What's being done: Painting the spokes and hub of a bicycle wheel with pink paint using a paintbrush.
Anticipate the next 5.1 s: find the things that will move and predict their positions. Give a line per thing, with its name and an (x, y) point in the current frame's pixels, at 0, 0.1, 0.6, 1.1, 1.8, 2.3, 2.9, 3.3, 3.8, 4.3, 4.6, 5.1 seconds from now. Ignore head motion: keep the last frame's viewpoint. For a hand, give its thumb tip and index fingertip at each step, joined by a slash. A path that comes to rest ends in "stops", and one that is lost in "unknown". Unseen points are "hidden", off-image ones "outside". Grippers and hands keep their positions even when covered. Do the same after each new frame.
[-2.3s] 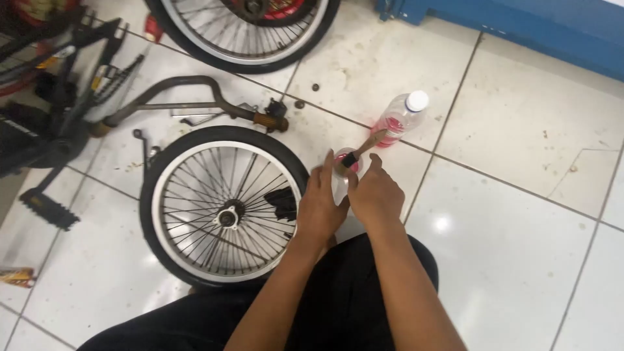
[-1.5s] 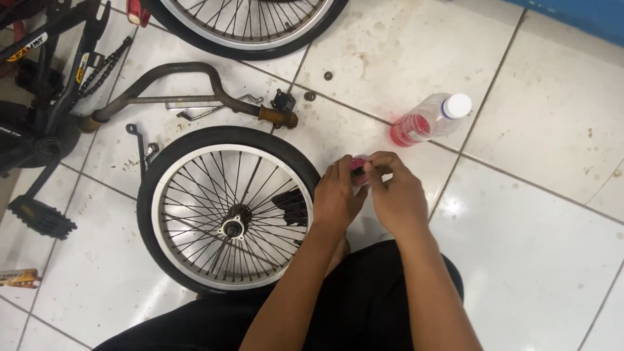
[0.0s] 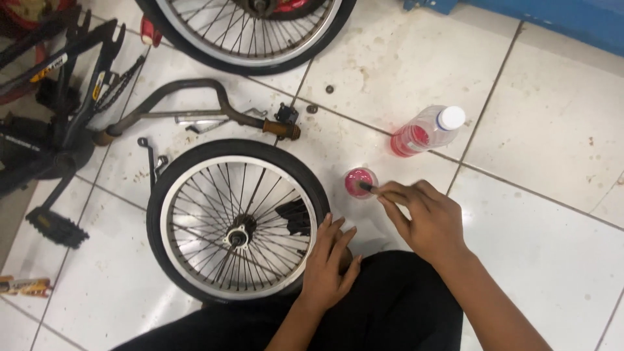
wooden-handled paintbrush: (384, 194) (391, 199) (400, 199) (394, 197) (377, 200) (379, 204) (377, 201) (381, 200) (299, 260) (265, 278) (218, 310) (224, 300)
left hand: (360, 255)/(355, 230) (360, 252)/(354, 228) (369, 215)/(340, 173) (366, 228)/(336, 187) (366, 223)/(337, 188) (367, 229)/(338, 193) (369, 232)/(341, 195) (363, 236)/(338, 201) (288, 259)/(278, 238) (251, 280)/(215, 249) (252, 278)/(200, 244) (251, 274)/(201, 241)
right hand: (380, 195)/(383, 189) (389, 197)/(390, 196) (398, 201)/(403, 205) (396, 202)/(400, 201) (371, 203)/(372, 196) (375, 214)/(377, 205) (366, 208)/(369, 192) (376, 203)/(380, 194) (297, 266)/(294, 255) (275, 278)/(269, 278) (211, 314)/(225, 304) (212, 306)/(226, 304)

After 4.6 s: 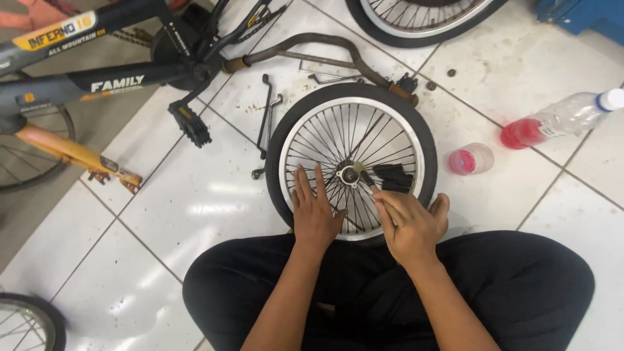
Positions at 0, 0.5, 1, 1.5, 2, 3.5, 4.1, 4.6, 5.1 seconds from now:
wooden-handled paintbrush: (378, 193) (378, 191) (377, 196) (378, 200) (385, 201) (385, 194) (382, 201) (387, 198) (391, 192)
left hand: (346, 213)/(316, 165) (346, 210)/(316, 163) (347, 210)/(316, 163) (348, 210)/(316, 161) (349, 202)/(319, 161) (335, 210)/(316, 180) stops
right hand: (382, 189)/(378, 194) (371, 190)/(375, 197) (369, 199)/(372, 204) (373, 204)/(378, 207) (384, 205)/(382, 210) (377, 195)/(380, 191) (382, 201)/(382, 206) (377, 200)/(384, 207) (380, 195)/(386, 202)

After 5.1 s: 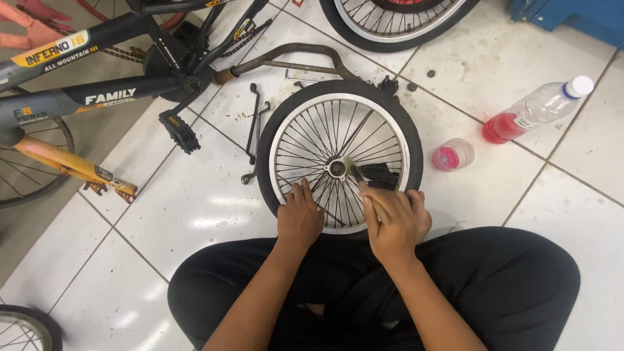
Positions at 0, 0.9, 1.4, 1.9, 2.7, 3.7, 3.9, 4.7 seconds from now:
wooden-handled paintbrush: (366, 188) (362, 186) (358, 191) (354, 197) (355, 191) (352, 194) (361, 185) (360, 194)
right hand: (354, 192)/(362, 198) (355, 185)/(364, 186) (343, 190)/(355, 197) (364, 207)/(361, 218) (351, 188)/(355, 197) (348, 187)/(355, 197) (350, 183)/(360, 191) (345, 197)/(351, 197)

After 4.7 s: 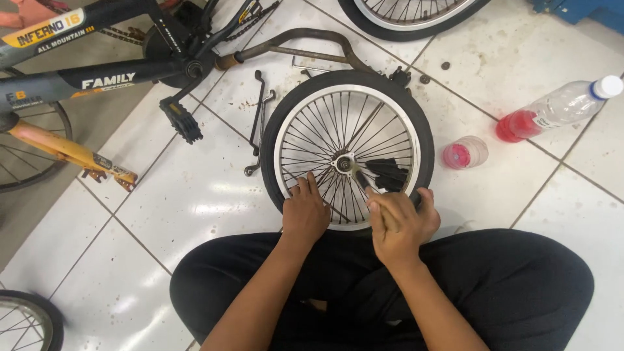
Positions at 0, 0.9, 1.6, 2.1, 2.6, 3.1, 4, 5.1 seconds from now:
wooden-handled paintbrush: (371, 193) (375, 190) (365, 199) (370, 202) (375, 193) (376, 186) (371, 186) (362, 203)
right hand: (355, 196)/(361, 196) (370, 184)/(374, 201) (364, 182)/(368, 199) (368, 184)/(370, 208) (361, 194)/(363, 204) (355, 190)/(359, 207) (374, 179)/(371, 184) (369, 190)/(365, 189)

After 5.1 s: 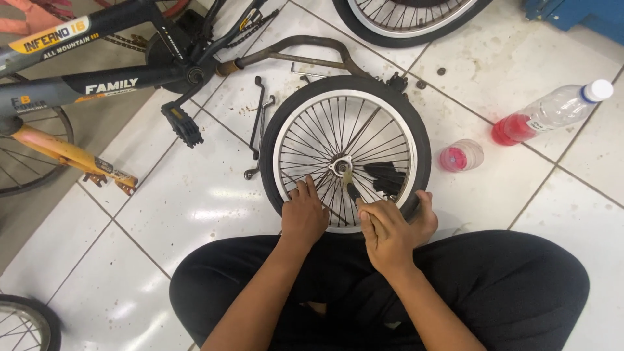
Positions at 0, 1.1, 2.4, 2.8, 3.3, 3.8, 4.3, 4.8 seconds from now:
wooden-handled paintbrush: (361, 203) (370, 186) (329, 200) (338, 201) (353, 208) (348, 201) stops
left hand: (328, 210)/(308, 179) (328, 209)/(308, 177) (321, 229)/(304, 195) stops
right hand: (367, 191)/(364, 190) (356, 193)/(361, 198) (324, 209)/(326, 208) (333, 214)/(332, 213) (347, 209)/(349, 226) (344, 205)/(346, 218) (338, 200)/(342, 210) (340, 206)/(340, 209)

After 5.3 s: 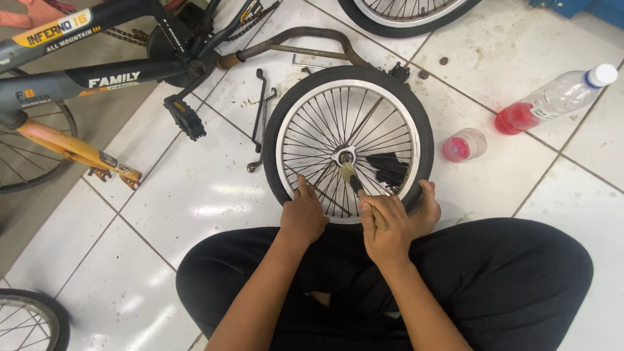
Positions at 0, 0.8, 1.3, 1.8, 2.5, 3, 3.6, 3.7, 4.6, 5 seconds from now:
wooden-handled paintbrush: (362, 194) (352, 188) (362, 195) (360, 195) (369, 194) (367, 195) (345, 188) (346, 183) (348, 185) (372, 190)
right hand: (360, 196)/(359, 204) (349, 191)/(350, 199) (356, 195)/(357, 202) (362, 190)/(363, 206) (364, 193)/(363, 199) (364, 192)/(364, 197) (340, 198)/(341, 206) (339, 194)/(341, 195) (343, 198)/(344, 198) (364, 186)/(360, 190)

